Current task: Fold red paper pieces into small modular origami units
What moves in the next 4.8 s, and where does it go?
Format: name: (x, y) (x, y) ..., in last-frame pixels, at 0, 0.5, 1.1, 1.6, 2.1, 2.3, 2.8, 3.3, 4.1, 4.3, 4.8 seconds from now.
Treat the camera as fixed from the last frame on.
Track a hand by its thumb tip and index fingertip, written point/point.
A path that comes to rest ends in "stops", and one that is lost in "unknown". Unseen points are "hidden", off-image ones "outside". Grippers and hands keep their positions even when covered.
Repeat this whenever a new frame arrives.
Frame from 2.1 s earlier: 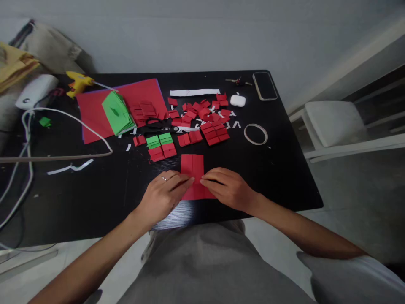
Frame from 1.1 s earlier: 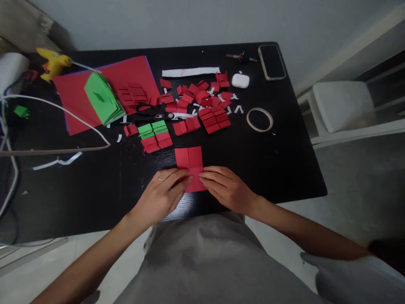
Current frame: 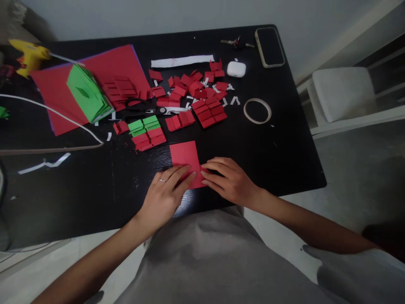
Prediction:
left hand: (184, 183)/(196, 174) (184, 183)/(196, 174) (190, 189)/(201, 175) (190, 188)/(200, 175) (189, 189)/(200, 176) (190, 189)/(199, 178) (192, 187)/(199, 174) (193, 188)/(199, 176) (194, 188)/(201, 176) (188, 183)/(200, 174) (168, 189)/(173, 180)
right hand: (205, 180)/(200, 176) (205, 180)/(200, 177) (206, 181)/(198, 178) (205, 181)/(198, 177) (205, 180)/(199, 175) (206, 181)/(199, 175) (205, 181)/(201, 175) (206, 180)/(203, 177) (220, 187)/(213, 183) (208, 187)/(196, 178) (194, 187)/(180, 176)

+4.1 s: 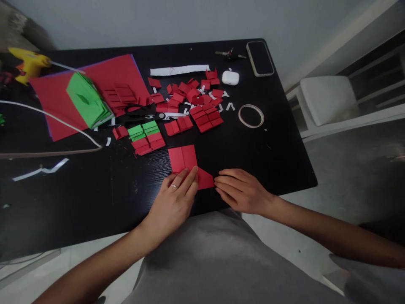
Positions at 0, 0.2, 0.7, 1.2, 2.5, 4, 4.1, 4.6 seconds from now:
left hand: (193, 191)/(200, 179) (187, 186)/(198, 177) (167, 193)/(172, 183) (166, 192)/(176, 180) (167, 192)/(175, 182) (172, 198)/(179, 189) (175, 194)/(179, 185) (168, 203)/(170, 190)
right hand: (218, 189)/(211, 185) (207, 189)/(195, 181) (193, 189)/(179, 179) (189, 189)/(176, 179) (194, 191)/(179, 184) stops

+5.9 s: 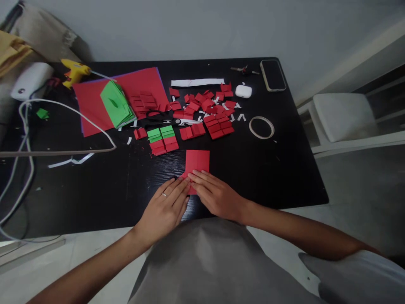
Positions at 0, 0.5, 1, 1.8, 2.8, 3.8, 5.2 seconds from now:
left hand: (188, 198)/(193, 187) (188, 197)/(198, 182) (188, 188)/(199, 182) (193, 191)/(205, 184) (194, 191)/(209, 183) (195, 191)/(206, 184) (193, 187)/(200, 171)
right hand: (200, 193)/(188, 183) (217, 192)/(207, 184) (216, 190)/(207, 183) (216, 191)/(206, 188) (215, 191)/(209, 188) (220, 193)/(213, 185) (210, 184)/(202, 182)

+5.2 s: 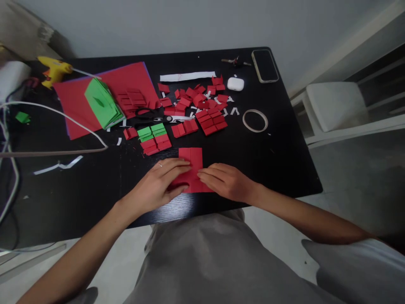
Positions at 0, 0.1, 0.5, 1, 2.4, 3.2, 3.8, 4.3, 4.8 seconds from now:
red paper sheet with folded flaps: (192, 172) (193, 172) (189, 178) (190, 177) (188, 138) (189, 134) (192, 145) (190, 154) (191, 160)
left hand: (187, 185)/(193, 168) (184, 178)/(189, 169) (182, 171)/(184, 177) (177, 150)/(187, 156) (185, 139)/(177, 132) (181, 139)/(163, 120) (161, 129)/(163, 128) (177, 144)/(180, 128) (179, 158)/(176, 153)
right hand: (204, 181)/(196, 179) (204, 176)/(196, 176) (203, 176)/(195, 169) (204, 171)/(199, 171) (205, 137)/(208, 115) (209, 132)/(221, 104) (200, 142)/(202, 144) (196, 150)/(196, 150) (195, 156)/(194, 153)

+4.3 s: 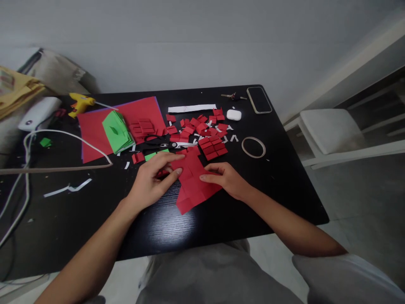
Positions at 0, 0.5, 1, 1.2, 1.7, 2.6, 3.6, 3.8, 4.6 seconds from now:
red paper sheet with folded flaps: (193, 181) (194, 186) (193, 186) (193, 189) (194, 189) (195, 187) (197, 182) (195, 181) (192, 194)
left hand: (181, 171)/(185, 156) (183, 184)/(180, 179) (183, 187)/(187, 186) (185, 190)/(187, 187) (187, 188)/(185, 187) (186, 190)/(190, 187) (193, 195)/(178, 173) (194, 192)/(182, 173) (184, 193)/(181, 176)
right hand: (199, 177)/(199, 177) (198, 182)/(197, 179) (196, 189)/(193, 180) (195, 197)/(191, 186) (195, 198)/(193, 191) (195, 197)/(193, 192) (200, 194)/(195, 194) (200, 195)/(195, 197) (202, 197)/(194, 199)

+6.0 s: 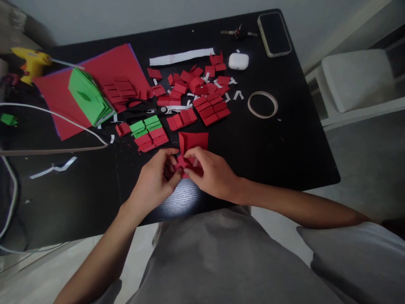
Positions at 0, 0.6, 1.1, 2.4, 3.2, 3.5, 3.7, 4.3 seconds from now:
red paper sheet with folded flaps: (191, 152) (190, 153) (190, 152) (189, 157) (188, 165) stops
left hand: (181, 169)/(180, 154) (180, 166)/(183, 158) (180, 166)/(183, 155) (181, 165)/(179, 166) (177, 167)/(174, 174) stops
right hand: (187, 168)/(186, 161) (189, 163)/(190, 155) (190, 160)/(186, 152) (190, 170)/(180, 167) (193, 169)/(181, 170) (197, 169)/(184, 170) stops

